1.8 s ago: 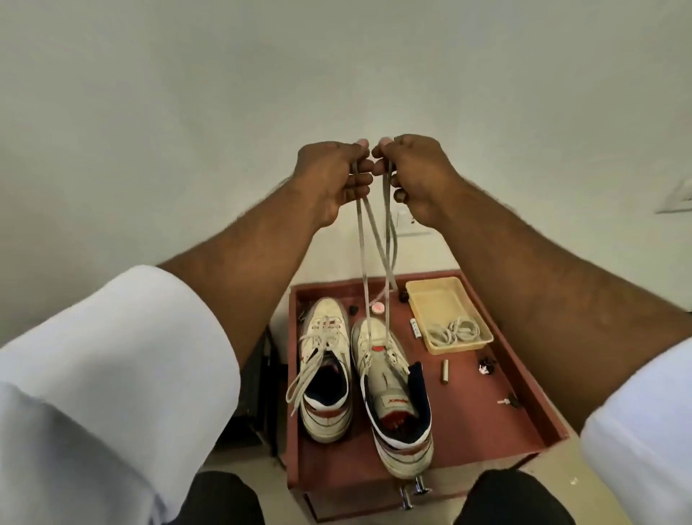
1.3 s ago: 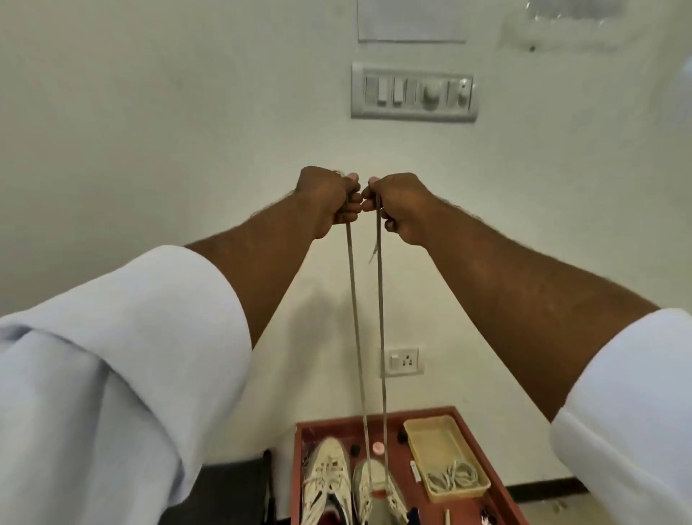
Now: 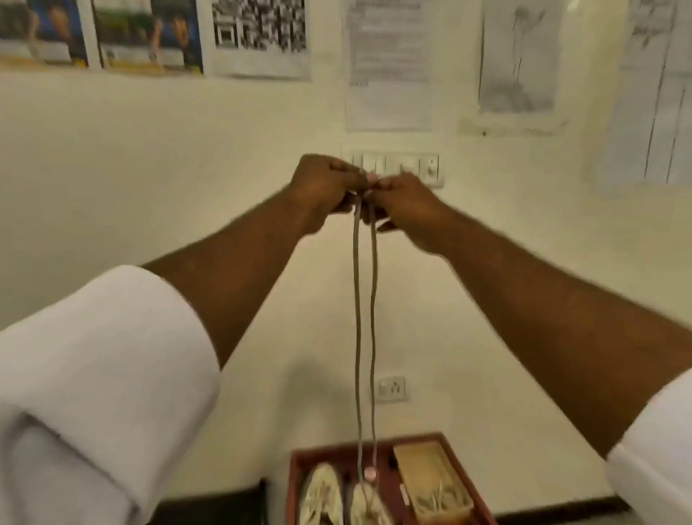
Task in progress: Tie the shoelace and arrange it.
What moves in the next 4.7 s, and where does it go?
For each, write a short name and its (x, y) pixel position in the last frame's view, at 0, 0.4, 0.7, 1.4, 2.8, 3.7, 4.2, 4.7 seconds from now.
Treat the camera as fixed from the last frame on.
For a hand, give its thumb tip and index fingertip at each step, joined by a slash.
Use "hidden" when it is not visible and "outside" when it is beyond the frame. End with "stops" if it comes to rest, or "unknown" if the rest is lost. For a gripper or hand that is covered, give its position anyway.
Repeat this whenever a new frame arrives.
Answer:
white sneaker with navy lining: (369, 507) (369, 507) (369, 507) (369, 507) (372, 471) (374, 477) (374, 474) (374, 480)
white shoelace: (365, 325) outside outside outside outside outside outside outside
left hand: (375, 182)/(365, 184) (361, 505)/(352, 511) outside (355, 512)/(359, 513) (359, 507)/(363, 507) (361, 516)/(362, 524) (360, 516)/(363, 515) (356, 514)/(351, 512)
right hand: (367, 197)/(357, 205) (366, 516)/outside outside (382, 510)/(380, 520) (378, 523)/(375, 512) (375, 522)/(374, 521) (376, 518)/(377, 516) outside

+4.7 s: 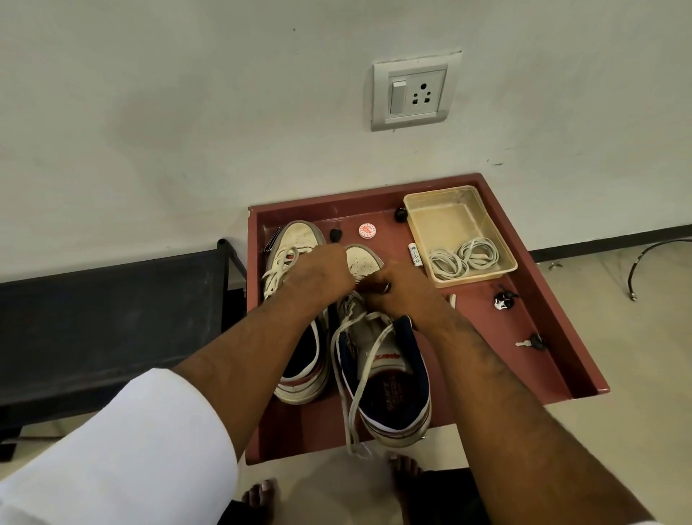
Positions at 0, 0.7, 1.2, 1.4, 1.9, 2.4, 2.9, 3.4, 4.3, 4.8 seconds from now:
white shoelace: (364, 316) (356, 317) (357, 319) (357, 319) (358, 320) (359, 319) (383, 309) (378, 323) (378, 293) (371, 324)
left hand: (345, 275)/(338, 272) (348, 280)/(342, 277) (344, 288)/(346, 280) (345, 284)/(349, 282) (349, 286)/(339, 294) (353, 282)/(339, 275) (377, 301)/(354, 314) (358, 302)/(360, 293) (347, 300)/(347, 292) (384, 310)/(378, 320)
right hand: (359, 299)/(352, 287) (360, 291)/(352, 286) (360, 296)/(356, 289) (355, 298)/(353, 289) (364, 296)/(361, 295) (366, 296)/(366, 293) (393, 297)/(383, 293) (371, 304)/(371, 311) (395, 293)/(407, 298) (418, 293)/(420, 314)

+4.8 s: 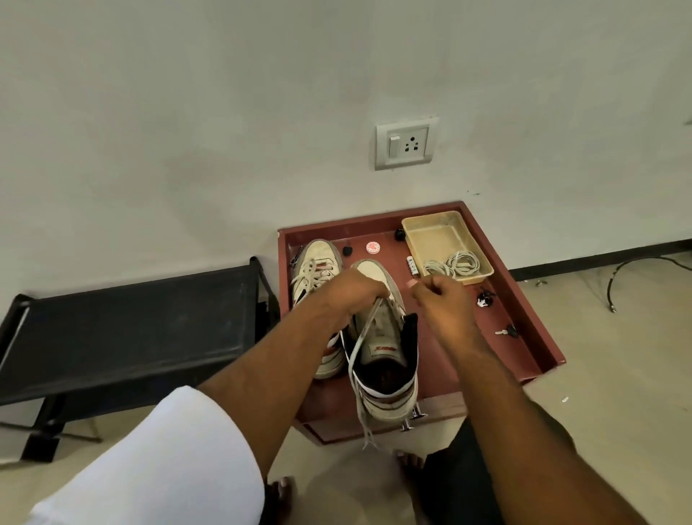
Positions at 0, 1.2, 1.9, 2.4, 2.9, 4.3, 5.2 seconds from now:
white shoelace: (378, 305) (338, 309) (359, 266) (363, 285) (362, 294) (356, 296) (328, 284)
left hand: (388, 292)/(383, 300) (341, 298)/(337, 309) (335, 265)/(332, 268) (364, 269)/(353, 257) (352, 286)/(345, 286) (344, 288)/(344, 292) (250, 240)/(256, 236)
right hand: (412, 282)/(415, 299) (346, 307)/(339, 278) (385, 278)/(376, 251) (361, 278)/(356, 267) (368, 292)/(365, 293) (360, 292)/(356, 295) (357, 307)/(352, 297)

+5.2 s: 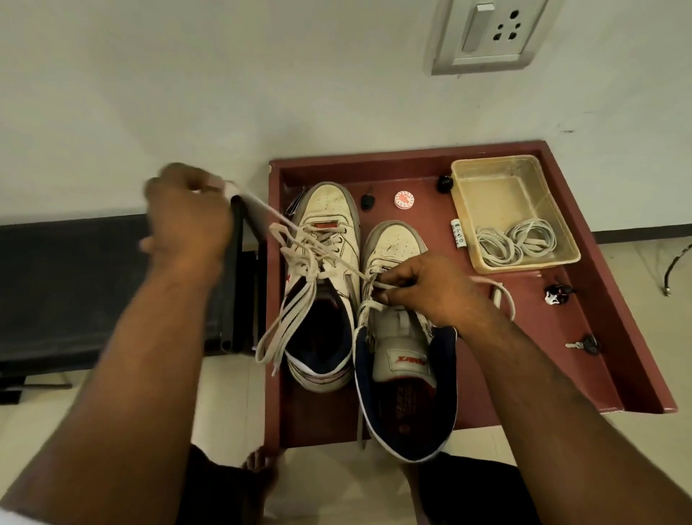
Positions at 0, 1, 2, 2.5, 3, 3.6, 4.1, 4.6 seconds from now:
white shoelace: (341, 263) (390, 275) (394, 274) (398, 275) (397, 275) (378, 288) (380, 251) (416, 242)
left hand: (217, 184)/(228, 177) (363, 260)/(368, 258) (356, 253)/(367, 252) (358, 250)/(385, 230) (366, 267)/(374, 267) (364, 257)/(385, 241) (399, 196)/(393, 138) (376, 203)/(379, 187)
right hand: (379, 297)/(373, 280) (402, 287)/(397, 262) (403, 283)/(414, 269) (418, 278)/(412, 265) (419, 278)/(411, 264) (381, 293)/(379, 284) (410, 216)/(407, 210) (444, 233)/(440, 225)

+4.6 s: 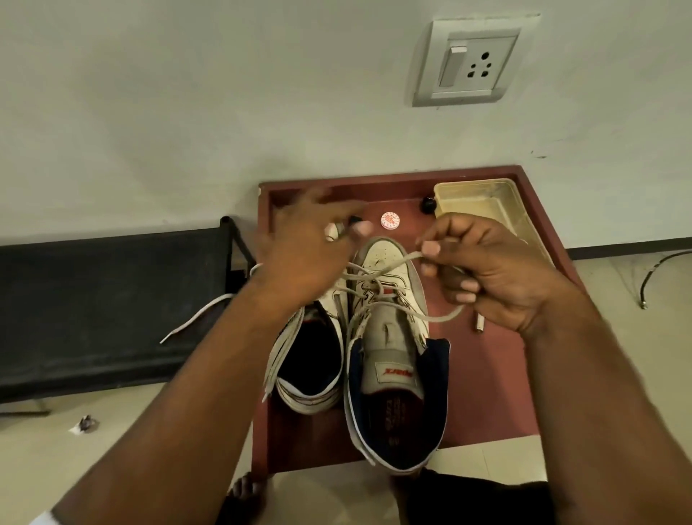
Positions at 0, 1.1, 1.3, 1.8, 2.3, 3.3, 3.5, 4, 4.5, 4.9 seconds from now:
white shoelace: (400, 264) (389, 273) (389, 266) (396, 292) (400, 298) (402, 291) (403, 294) (407, 298) (408, 294) (433, 279)
left hand: (361, 227)/(365, 211) (409, 295)/(433, 262) (393, 273)/(396, 277) (384, 289)/(392, 283) (386, 288)/(387, 289) (387, 295)/(385, 293) (387, 292)/(385, 295) (388, 290)/(391, 290) (398, 287)/(396, 264) (405, 296)/(419, 272)
right hand: (426, 256)/(422, 248) (400, 279)/(401, 276) (416, 265)/(425, 266) (404, 304)/(405, 299) (411, 303)/(410, 297) (403, 298)/(406, 299) (421, 306)/(409, 303) (424, 310)/(409, 303) (426, 303)/(412, 304) (453, 303)/(454, 295)

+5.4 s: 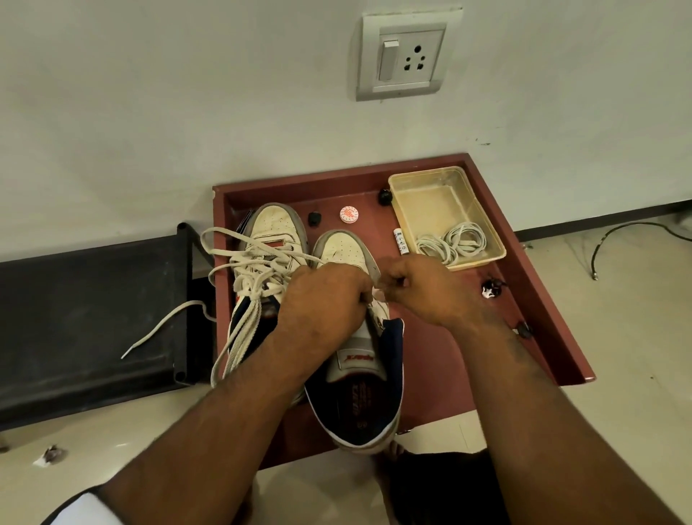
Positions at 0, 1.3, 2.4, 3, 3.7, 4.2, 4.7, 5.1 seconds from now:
white shoelace: (376, 286) (428, 301) (401, 289) (378, 288) (404, 272) (363, 263) (349, 249) (358, 233)
left hand: (363, 290)/(370, 291) (364, 288)/(370, 289) (361, 286)/(369, 287) (362, 282)/(371, 285) (351, 258)/(362, 263) (313, 265)/(314, 273) (307, 256)/(301, 262) (298, 241)/(294, 245)
right hand: (383, 298)/(388, 298) (481, 315)/(482, 309) (423, 292)/(413, 284) (377, 296)/(365, 278) (399, 231)/(397, 197) (432, 243)/(438, 215) (403, 251)/(398, 207) (425, 233)/(427, 225)

